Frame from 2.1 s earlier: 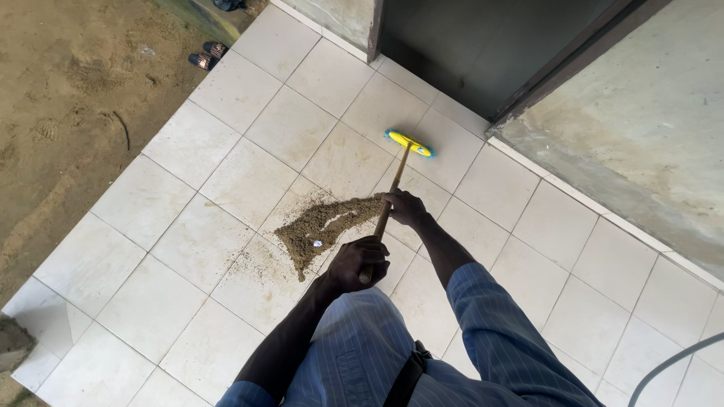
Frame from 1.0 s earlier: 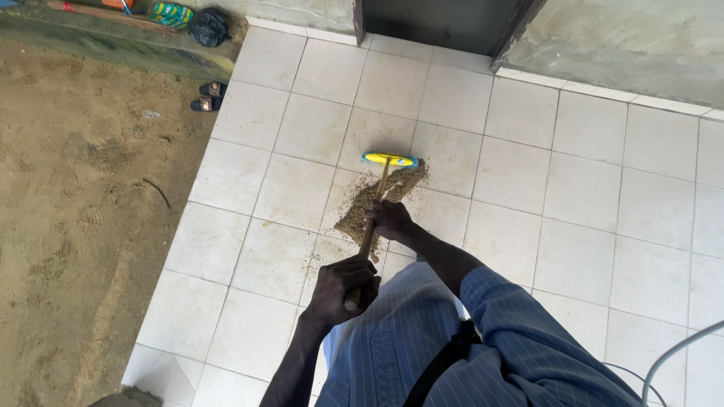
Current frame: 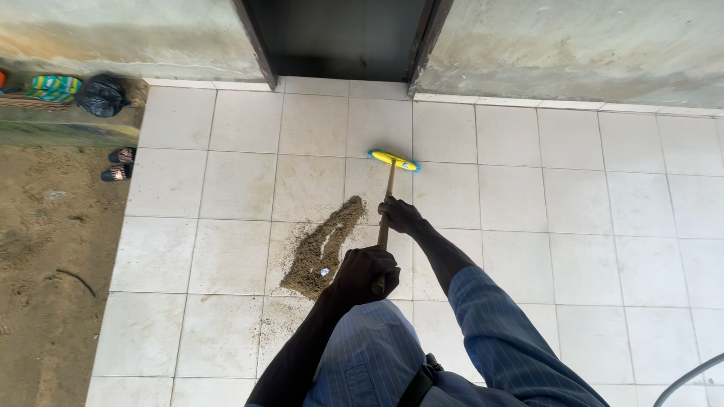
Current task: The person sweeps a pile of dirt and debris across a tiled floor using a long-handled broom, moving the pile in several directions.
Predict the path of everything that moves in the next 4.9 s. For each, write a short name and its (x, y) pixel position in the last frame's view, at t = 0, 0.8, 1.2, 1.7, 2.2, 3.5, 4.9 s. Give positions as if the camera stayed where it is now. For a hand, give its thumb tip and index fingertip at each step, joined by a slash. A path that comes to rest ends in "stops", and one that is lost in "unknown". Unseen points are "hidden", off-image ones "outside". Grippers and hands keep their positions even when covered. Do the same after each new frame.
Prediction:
yellow broom with wooden handle: (389, 192) (311, 266) (273, 315) (276, 310) (394, 198) (310, 342) (400, 345)
pile of brown dirt and debris: (319, 251) (313, 260) (305, 277) (326, 251) (326, 251) (326, 251) (375, 357)
left hand: (394, 271)/(379, 278) (287, 381)/(266, 384) outside outside (368, 287)/(352, 288) outside outside
right hand: (380, 218)/(380, 212) (316, 281)/(316, 275) (283, 322)/(283, 316) (276, 322)/(288, 311) (379, 221)/(389, 215) (307, 342)/(309, 334) (376, 352)/(387, 342)

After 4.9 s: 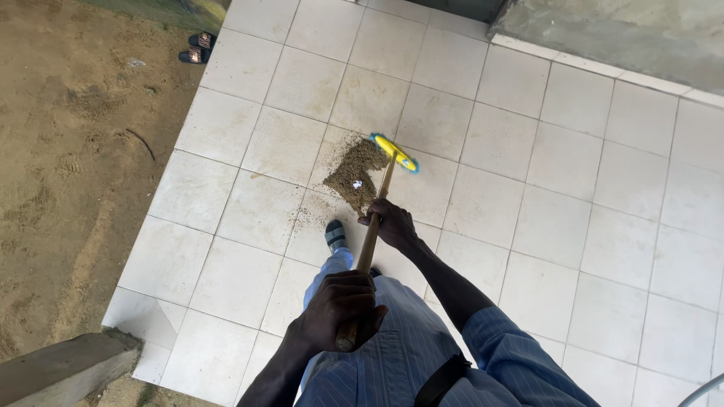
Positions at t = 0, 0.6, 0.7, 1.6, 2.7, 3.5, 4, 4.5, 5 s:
yellow broom with wooden handle: (382, 193) (294, 142) (288, 149) (284, 50) (296, 7) (263, 146) (231, 182) (225, 149) (226, 189)
left hand: (386, 313)/(365, 319) (335, 213)/(318, 226) (327, 199)/(312, 212) (338, 32)/(335, 48) outside (322, 138)/(324, 153) (310, 154)/(311, 170) (282, 123)/(284, 134) (274, 169)/(282, 185)
right hand: (359, 221)/(372, 218) (299, 178)/(302, 163) (300, 184)/(299, 169) (301, 96)/(297, 91) (306, 63)/(306, 58) (284, 183)/(287, 175) (261, 211)/(263, 201) (256, 174)/(252, 166) (257, 218)/(260, 210)

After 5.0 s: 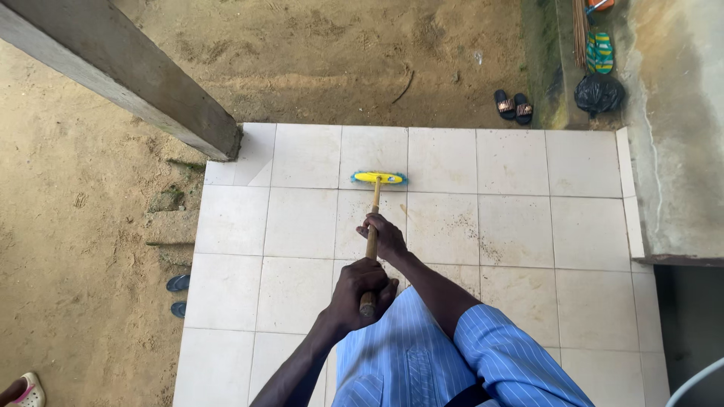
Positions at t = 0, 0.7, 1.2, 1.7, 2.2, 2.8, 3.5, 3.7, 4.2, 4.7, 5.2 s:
yellow broom with wooden handle: (374, 209) (453, 178) (461, 137) (524, 94) (495, 54) (476, 77) (430, 131) (428, 128) (497, 126) (559, 127) (482, 136)
left hand: (395, 283)/(378, 295) (431, 251)/(416, 248) (434, 190)/(423, 181) (444, 93)/(438, 86) (436, 16)/outside (417, 8)/outside (383, 23)/(403, 12) (404, 21)/(424, 10) (492, 0)/outside (484, 41)/(497, 37) (413, 63)/(424, 72)
right hand: (357, 229)/(367, 228) (434, 196)/(443, 198) (437, 158)/(444, 168) (486, 118)/(492, 128) (461, 84)/(462, 94) (451, 107)/(445, 113) (416, 149)/(409, 153) (415, 143)/(407, 148) (470, 140)/(458, 147) (515, 132)/(511, 143) (447, 129)/(444, 140)

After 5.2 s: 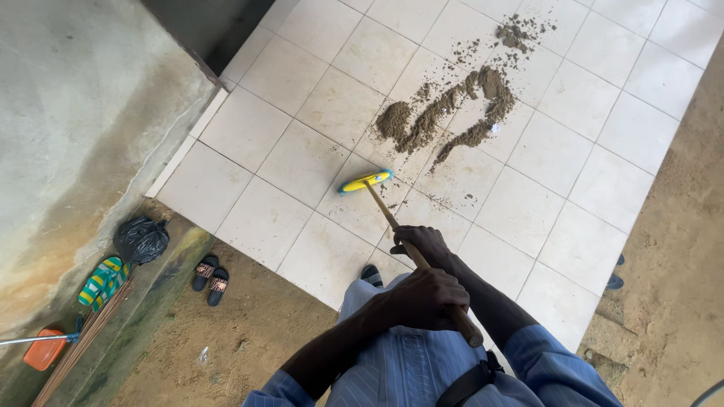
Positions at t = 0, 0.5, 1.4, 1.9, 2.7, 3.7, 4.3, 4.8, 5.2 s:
yellow broom with wooden handle: (393, 222) (418, 218) (321, 201) (383, 226) (369, 210) (361, 211) (353, 215) (315, 246) (245, 171)
left hand: (464, 326)/(458, 311) (455, 244)/(445, 241) (357, 203)/(347, 202) (418, 227)/(420, 227) (409, 214)/(401, 207) (398, 216)/(396, 207) (391, 207)/(381, 202) (350, 236)/(353, 230) (286, 174)/(285, 172)
right hand: (394, 253)/(402, 245) (486, 271)/(481, 242) (368, 268)/(382, 263) (469, 257)/(476, 279) (468, 263)/(463, 280) (490, 240)/(493, 252) (409, 218)/(412, 227) (375, 300)/(401, 315) (301, 280)/(309, 273)

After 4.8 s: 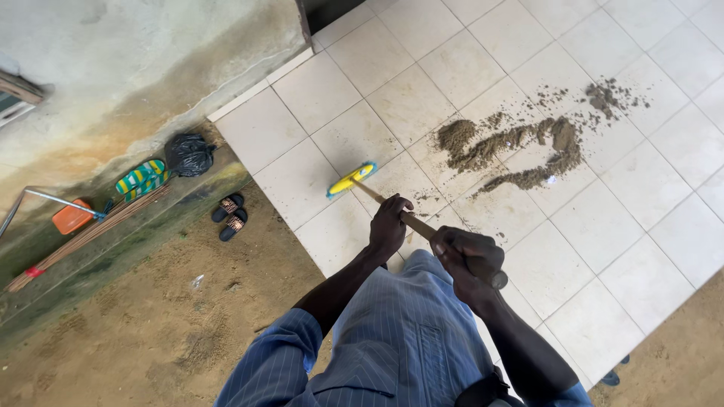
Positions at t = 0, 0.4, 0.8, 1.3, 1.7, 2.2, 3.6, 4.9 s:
yellow broom with wooden handle: (381, 200) (341, 119) (313, 68) (301, 47) (312, 68) (344, 124) (297, 128) (386, 214)
left hand: (404, 214)/(409, 208) (363, 143)/(363, 141) (337, 92)/(339, 92) (326, 77)/(323, 74) (348, 95)/(336, 98) (381, 144)/(375, 145) (333, 135)/(323, 138) (436, 194)/(428, 196)
right hand: (439, 242)/(458, 264) (372, 213)/(382, 208) (356, 120)/(360, 112) (324, 80)/(331, 67) (338, 80)/(339, 82) (379, 129)/(386, 139) (330, 161)/(327, 149) (438, 191)/(449, 207)

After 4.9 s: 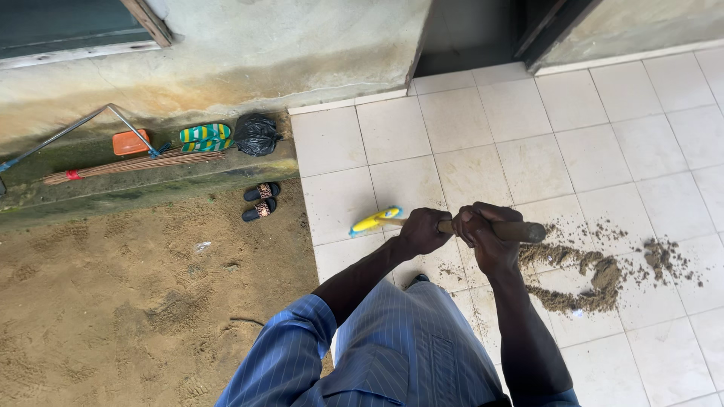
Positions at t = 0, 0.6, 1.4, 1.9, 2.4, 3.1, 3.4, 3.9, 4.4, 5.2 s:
yellow broom with wooden handle: (405, 224) (360, 185) (495, 299) (510, 290) (479, 203) (509, 260) (539, 318) (558, 355) (483, 277) (564, 403)
left hand: (456, 227)/(447, 227) (393, 200)/(381, 203) (517, 290)/(506, 295) (529, 287)/(518, 294) (495, 221)/(482, 223) (520, 273)/(512, 272) (550, 328)/(545, 328) (570, 356)/(556, 354) (493, 279)/(480, 276) (587, 389)/(568, 390)
right hand: (467, 213)/(472, 231) (392, 230)/(400, 232) (577, 330)/(580, 340) (610, 360)/(622, 358) (516, 257)/(524, 262) (565, 313)/(569, 321) (614, 386)/(617, 398) outside (547, 351)/(557, 355) outside

